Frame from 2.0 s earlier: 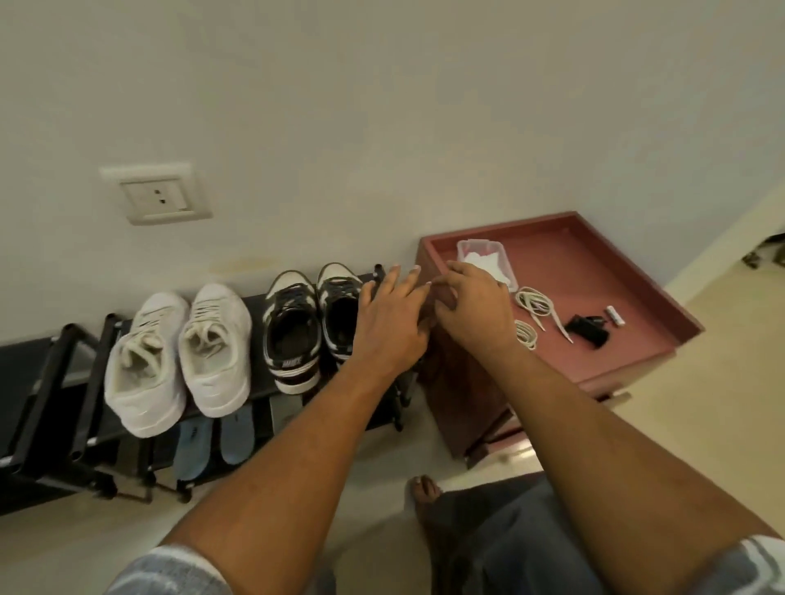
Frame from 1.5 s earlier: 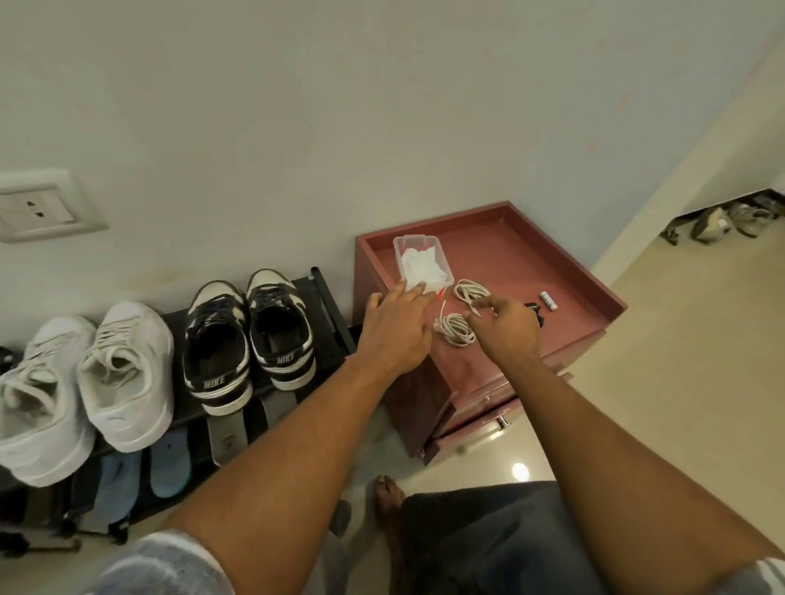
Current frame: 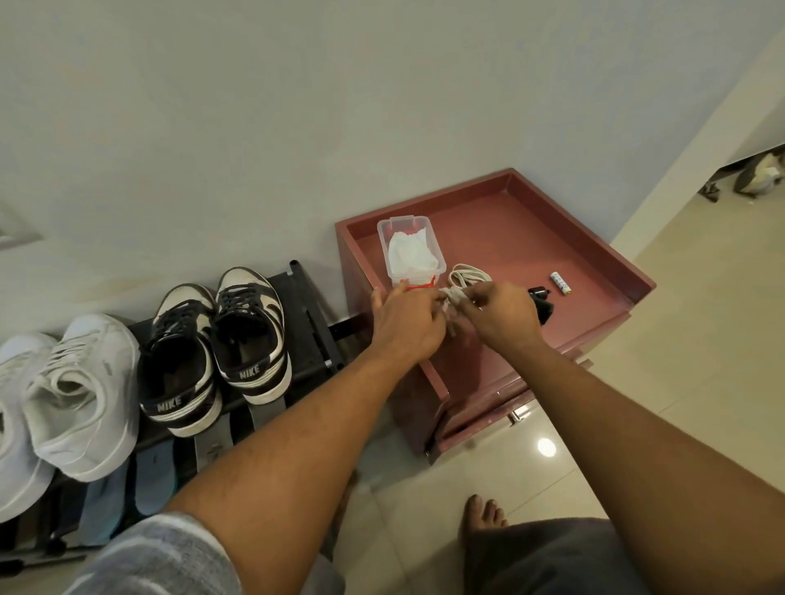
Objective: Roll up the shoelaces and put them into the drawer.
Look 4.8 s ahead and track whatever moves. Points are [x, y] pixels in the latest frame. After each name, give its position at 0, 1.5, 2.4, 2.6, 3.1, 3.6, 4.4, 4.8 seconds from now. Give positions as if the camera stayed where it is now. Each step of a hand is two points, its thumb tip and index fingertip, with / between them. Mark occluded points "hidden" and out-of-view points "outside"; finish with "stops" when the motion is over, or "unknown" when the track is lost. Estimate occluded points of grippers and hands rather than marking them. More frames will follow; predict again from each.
white shoelace: [451, 302] [456, 315] [455, 318] [457, 319] [491, 289] [459, 315] [452, 313] [535, 260]
left hand: [441, 306]/[446, 294] [423, 250]/[432, 256] [455, 287]/[444, 237] [455, 275]/[478, 274] [476, 295]/[484, 311] [462, 266]/[450, 282] [466, 250]/[451, 271] [495, 305]/[492, 328]
right hand: [455, 295]/[459, 300] [477, 295]/[475, 331] [466, 264]/[470, 289] [475, 255]/[468, 268] [509, 246]/[488, 235] [469, 280]/[449, 289] [472, 277]/[461, 295] [552, 227]/[529, 229]

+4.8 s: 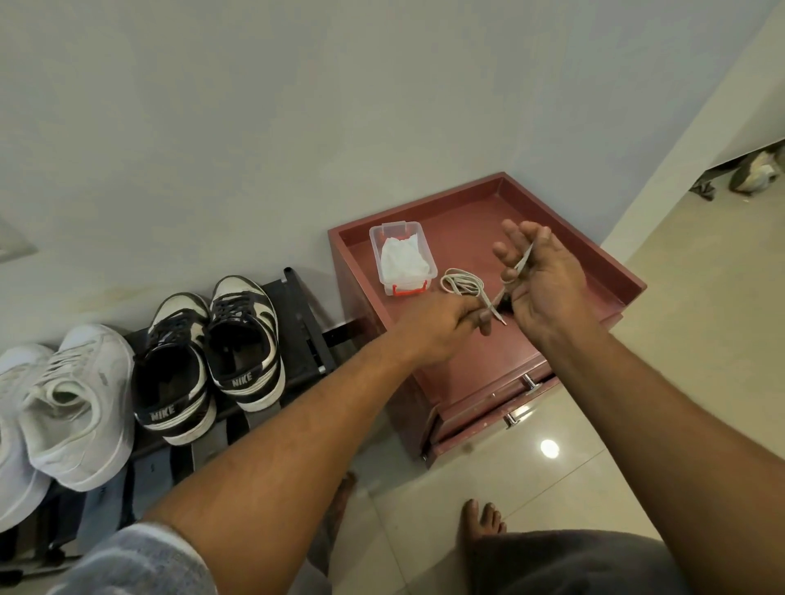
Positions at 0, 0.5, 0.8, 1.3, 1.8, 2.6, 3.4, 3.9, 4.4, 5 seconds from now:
white shoelace: [520, 265] [475, 300] [471, 307] [512, 260] [482, 296] [493, 291] [507, 275] [504, 276] [520, 248] [484, 283]
left hand: [484, 309]/[482, 332] [463, 265]/[449, 280] [453, 260]/[448, 277] [492, 301]/[491, 319] [467, 263]/[452, 279] [474, 279]/[469, 294] [487, 299]/[485, 318] [456, 277]/[453, 290] [480, 321]/[482, 338] [473, 277]/[463, 291]
right hand: [538, 231]/[516, 234] [473, 277]/[451, 291] [464, 287]/[451, 308] [521, 242]/[500, 251] [480, 276]/[473, 306] [493, 284]/[492, 314] [501, 277]/[493, 295] [523, 246]/[511, 272] [538, 232]/[527, 217] [484, 278]/[480, 304]

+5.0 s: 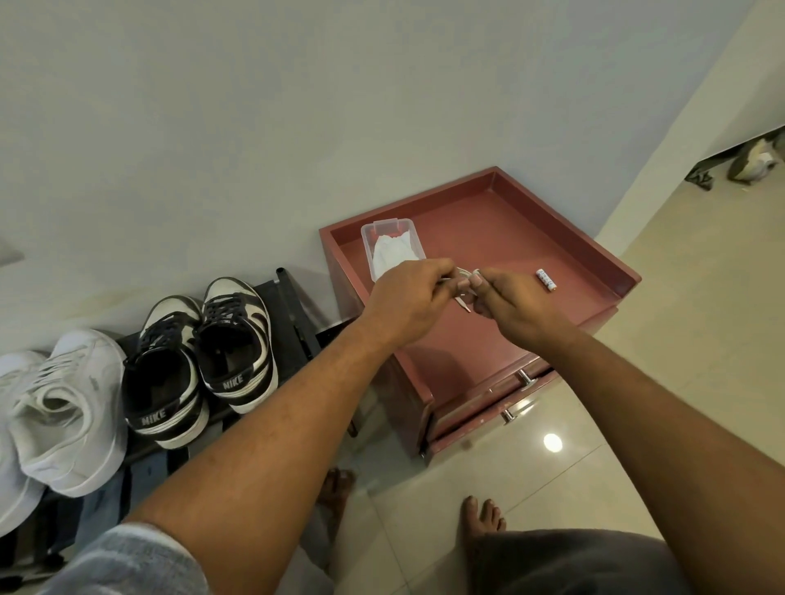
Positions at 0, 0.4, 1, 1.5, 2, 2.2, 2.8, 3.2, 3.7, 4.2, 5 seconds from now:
white shoelace: [473, 280] [465, 288] [466, 278] [468, 300] [463, 293] [461, 296] [440, 324] [435, 329] [439, 332] stops
left hand: [462, 274]/[452, 288] [453, 268]/[467, 271] [465, 270]/[472, 292] [451, 282]/[456, 294] [443, 271]/[445, 290] [444, 277]/[443, 295] [419, 326]/[411, 324] [418, 334]/[407, 324] [416, 331]/[409, 322] [431, 319]/[410, 321] [424, 323]/[410, 326]
right hand: [473, 275]/[469, 301] [476, 254]/[467, 284] [481, 254]/[472, 278] [464, 256]/[459, 283] [472, 254]/[462, 279] [467, 261]/[454, 287] [442, 308]/[447, 322] [443, 316]/[442, 321] [441, 316]/[446, 322] [446, 319]/[456, 320] [448, 321]/[449, 316]

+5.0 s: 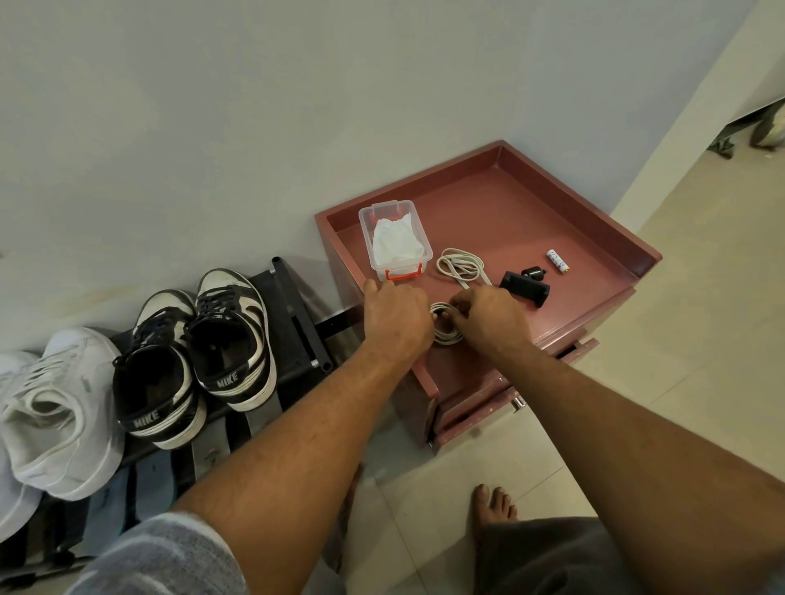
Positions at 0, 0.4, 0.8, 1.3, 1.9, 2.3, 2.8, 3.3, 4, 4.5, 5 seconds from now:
white shoelace: [461, 266] [461, 266] [453, 259] [489, 232] hidden hidden [487, 347] [516, 347] [466, 340] [504, 274] [499, 292]
left hand: [428, 311]/[413, 315] [424, 304]/[409, 307] [417, 287]/[406, 290] [505, 261]/[487, 216] [519, 282]/[528, 285] [479, 280]/[485, 271] [437, 271]/[446, 261] [474, 287]/[489, 306] [453, 251]/[455, 264] [485, 277]/[498, 300] [486, 283]/[490, 291]
right hand: [453, 308]/[455, 303] [483, 286]/[476, 280] [465, 289]/[460, 281] [507, 227]/[492, 219] [559, 272]/[562, 268] [492, 247]/[483, 304] [481, 240]/[463, 255] [509, 220]/[484, 226] [471, 261]/[476, 293] [534, 197]/[515, 201] [490, 253]/[494, 274]

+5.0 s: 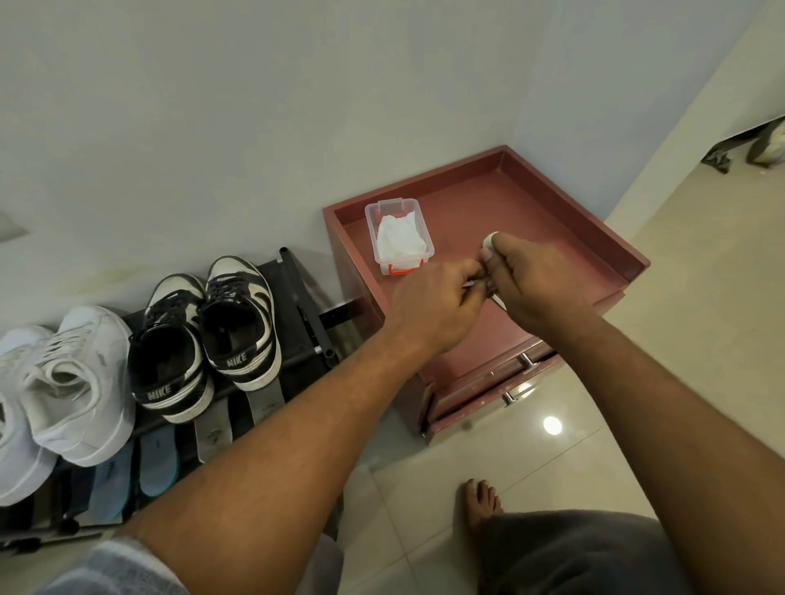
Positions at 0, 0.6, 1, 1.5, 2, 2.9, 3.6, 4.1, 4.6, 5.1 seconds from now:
white shoelace: [489, 260] [489, 287] [506, 255] [515, 235] [488, 256] [481, 291] [510, 245] [491, 239] [483, 283] [501, 255]
left hand: [483, 278]/[486, 286] [463, 258]/[463, 265] [474, 279]/[483, 296] [499, 292]/[501, 309] [477, 268]/[467, 285] [449, 248]/[452, 263] [480, 277]/[486, 300] [482, 273]/[475, 281] [455, 247]/[451, 262] [485, 294]/[486, 312]
right hand: [488, 251]/[491, 270] [481, 267]/[481, 305] [522, 208]/[509, 222] [517, 212]/[495, 230] [485, 253]/[484, 281] [469, 263]/[455, 289] [534, 210]/[519, 216] [489, 246]/[483, 268] [474, 261]/[470, 298] [515, 225]/[502, 227]

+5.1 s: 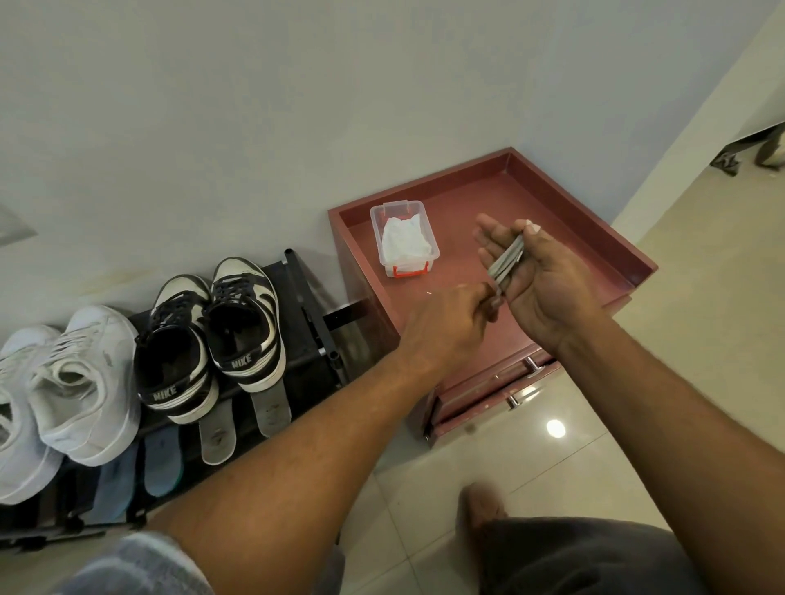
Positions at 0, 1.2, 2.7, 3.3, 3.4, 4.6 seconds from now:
white shoelace: [507, 259] [481, 269] [467, 270] [472, 280] [473, 278] [487, 288]
left hand: [490, 298]/[491, 315] [470, 264]/[471, 271] [454, 253]/[453, 279] [456, 252]/[450, 272] [453, 250]/[448, 272] [473, 270]/[468, 299]
right hand: [522, 229]/[508, 231] [486, 247]/[496, 289] [481, 228]/[465, 275] [480, 245]/[466, 265] [472, 256]/[462, 263] [484, 266]/[476, 263]

